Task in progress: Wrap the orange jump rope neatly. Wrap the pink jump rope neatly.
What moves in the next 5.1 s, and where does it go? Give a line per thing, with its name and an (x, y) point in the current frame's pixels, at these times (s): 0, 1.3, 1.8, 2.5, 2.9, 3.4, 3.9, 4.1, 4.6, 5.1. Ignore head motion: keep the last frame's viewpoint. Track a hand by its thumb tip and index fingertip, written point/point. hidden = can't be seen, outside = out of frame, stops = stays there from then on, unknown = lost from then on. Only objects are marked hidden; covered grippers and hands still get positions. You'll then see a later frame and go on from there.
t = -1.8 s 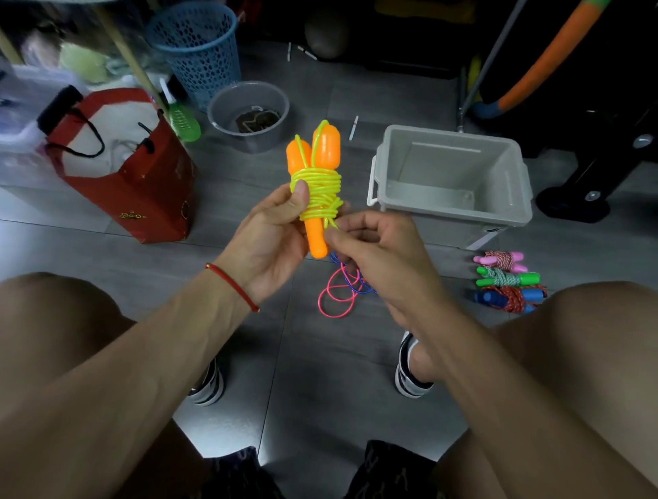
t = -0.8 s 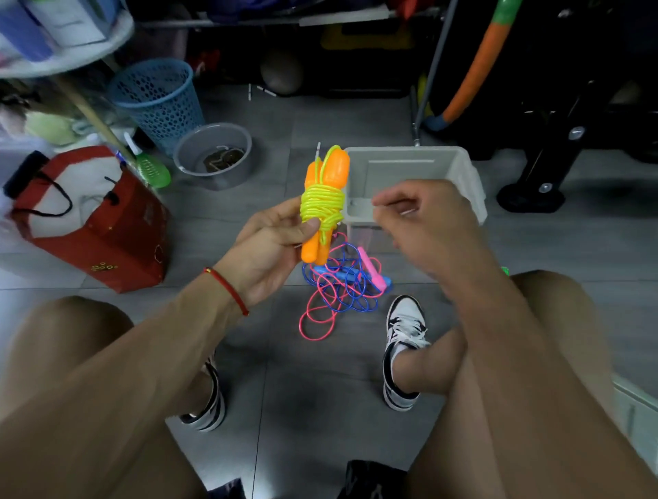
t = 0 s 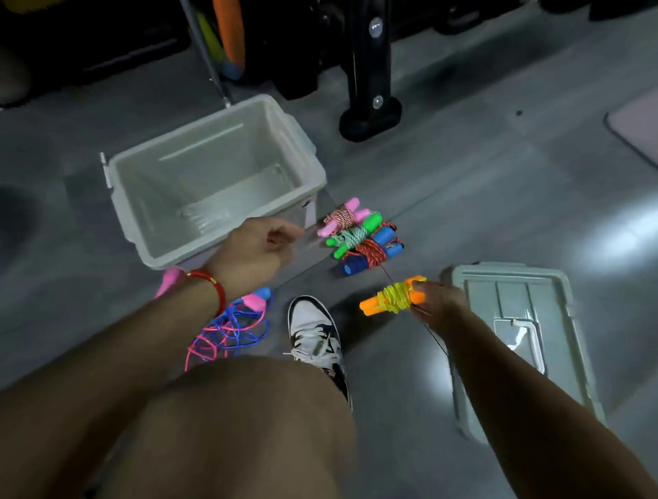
orange jump rope with yellow cord: (394, 297) (359, 293) (359, 293) (359, 293) (359, 293) hidden hidden hidden hidden hidden
pink jump rope with pink cord: (214, 334) (214, 334) (198, 336) outside outside outside outside outside outside outside
left hand: (285, 252)/(302, 235) (47, 433)/(68, 361) outside/(6, 364) outside outside outside outside outside outside outside
right hand: (412, 288)/(413, 285) (231, 283)/(233, 278) (250, 303)/(246, 299) outside outside/(11, 335) outside outside outside (52, 322)/(76, 328) outside

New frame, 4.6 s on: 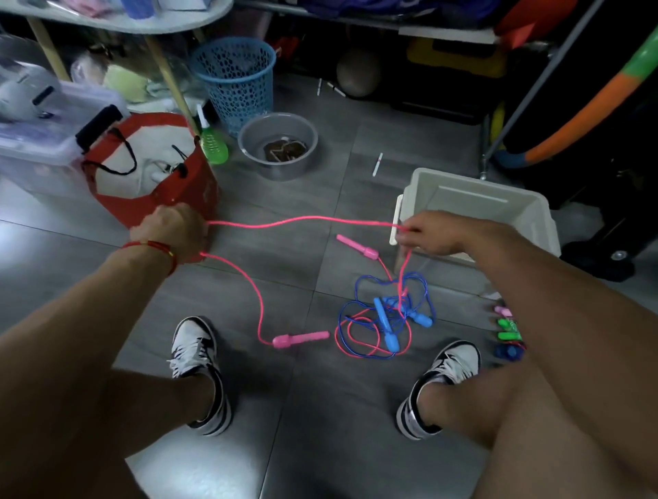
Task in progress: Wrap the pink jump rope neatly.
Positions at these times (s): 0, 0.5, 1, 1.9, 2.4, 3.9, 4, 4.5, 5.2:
pink jump rope with pink cord: (308, 218) (321, 246) (319, 237) (331, 265) (303, 219) (327, 272) (315, 265) (316, 230) (315, 232)
blue jump rope with blue cord: (389, 317) (389, 317) (382, 304) (392, 299) stops
left hand: (199, 232)/(193, 234) (313, 249)/(319, 261) (293, 267)/(295, 225) (326, 259)/(324, 217) (223, 204)/(227, 207) (335, 253)/(342, 245) (324, 218)/(323, 236) (291, 221)/(276, 183) (265, 148)/(274, 157)
right hand: (400, 239)/(409, 252) (325, 247)/(353, 252) (344, 238)/(349, 252) (351, 214)/(357, 228) (379, 248)/(389, 262) (330, 219)/(342, 230) (339, 223)/(360, 231) (372, 190)/(382, 212) (416, 242)/(421, 249)

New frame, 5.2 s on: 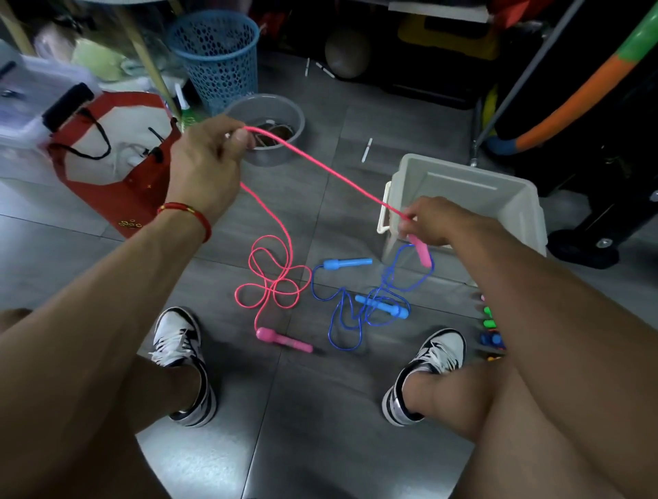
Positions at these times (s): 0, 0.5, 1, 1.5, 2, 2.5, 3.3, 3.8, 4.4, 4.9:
pink jump rope with pink cord: (293, 221) (299, 237) (259, 258) (267, 266) (277, 247) (319, 217) (327, 252) (331, 229) (256, 169) (267, 172)
left hand: (239, 130)/(249, 140) (264, 180)/(242, 127) (247, 276)/(251, 273) (223, 248)/(216, 249) (236, 199)/(235, 193) (318, 232)/(325, 232) (333, 261)/(344, 261) (317, 265)/(320, 274) (260, 183)/(276, 193) (254, 199)/(267, 199)
right hand: (401, 231)/(406, 239) (368, 200)/(368, 227) (291, 235)/(287, 261) (299, 362)/(294, 353) (306, 308)/(300, 288) (313, 259)/(318, 226) (336, 172)/(343, 199) (344, 141)/(339, 187) (301, 207)/(289, 236) (312, 218)/(336, 227)

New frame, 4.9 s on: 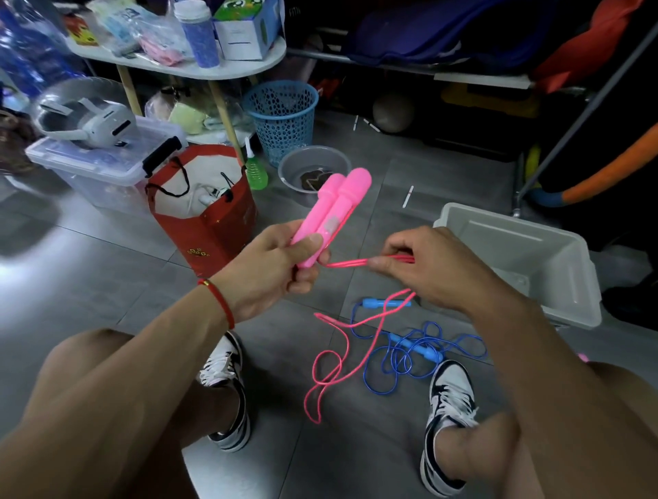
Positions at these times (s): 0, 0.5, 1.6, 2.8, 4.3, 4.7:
pink jump rope with pink cord: (331, 218) (360, 328) (307, 270) (392, 340) (377, 260) (355, 269)
left hand: (319, 240)/(329, 240) (331, 338)/(333, 326) (292, 286)/(281, 283) (356, 358)/(362, 351) (357, 302)/(347, 279) (341, 260)/(329, 269)
right hand: (366, 259)/(387, 268) (360, 293)/(368, 288) (352, 323)/(342, 345) (391, 350)/(381, 326) (356, 261)/(357, 297) (346, 271)/(356, 299)

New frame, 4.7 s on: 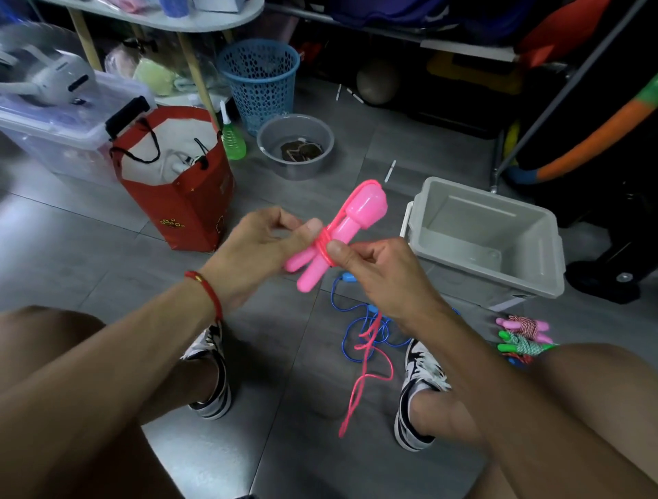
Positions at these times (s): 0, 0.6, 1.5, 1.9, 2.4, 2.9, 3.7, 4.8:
pink jump rope with pink cord: (337, 235) (326, 222) (328, 244) (361, 311) (356, 333) (319, 240) (337, 297) (318, 241)
left hand: (323, 225)/(311, 235) (314, 230)/(312, 233) (313, 248)/(310, 241) (341, 311)/(351, 295) (345, 346)/(349, 314) (312, 250)/(315, 240) (336, 307)/(333, 276) (316, 237)/(305, 240)
right hand: (328, 235)/(337, 266) (355, 268)/(344, 284) (356, 289)/(350, 290) (353, 284)/(359, 273) (355, 304)/(354, 301) (341, 277)/(328, 294) (370, 316)/(378, 318) (338, 283)/(324, 302)

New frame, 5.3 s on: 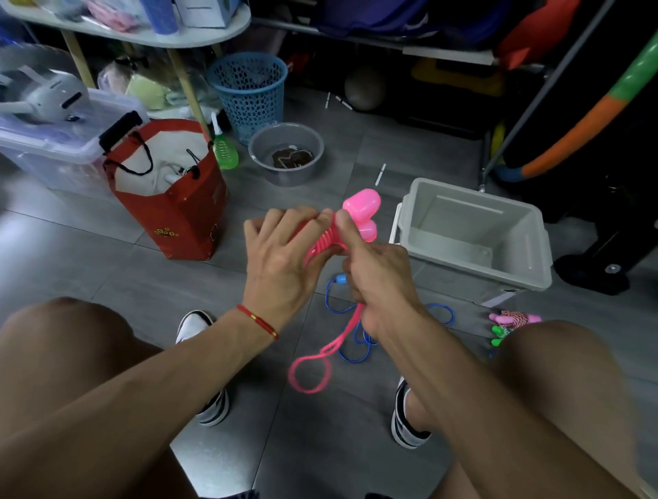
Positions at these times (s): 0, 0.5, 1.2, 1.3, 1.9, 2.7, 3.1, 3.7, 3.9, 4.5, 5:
pink jump rope with pink cord: (344, 226) (318, 252) (308, 240) (311, 251) (342, 341) (317, 254) (336, 244) (311, 251) (311, 247) (330, 238) (313, 251)
left hand: (338, 238)/(324, 215) (315, 255)/(341, 244) (318, 249)/(288, 261) (316, 262)/(289, 267) (334, 357)/(324, 340) (321, 270)/(291, 255) (321, 244)/(322, 239) (308, 259)/(308, 240) (315, 259)/(314, 253) (311, 240)/(310, 229) (322, 264)/(321, 248)
right hand: (340, 212)/(345, 255) (325, 242)/(310, 244) (347, 269)/(346, 265) (357, 276)/(339, 271) (336, 315)/(344, 304) (325, 276)/(321, 301) (353, 232)/(350, 268) (331, 266)/(333, 287) (334, 264)/(341, 290) (347, 247)/(341, 241) (334, 267)/(333, 281)

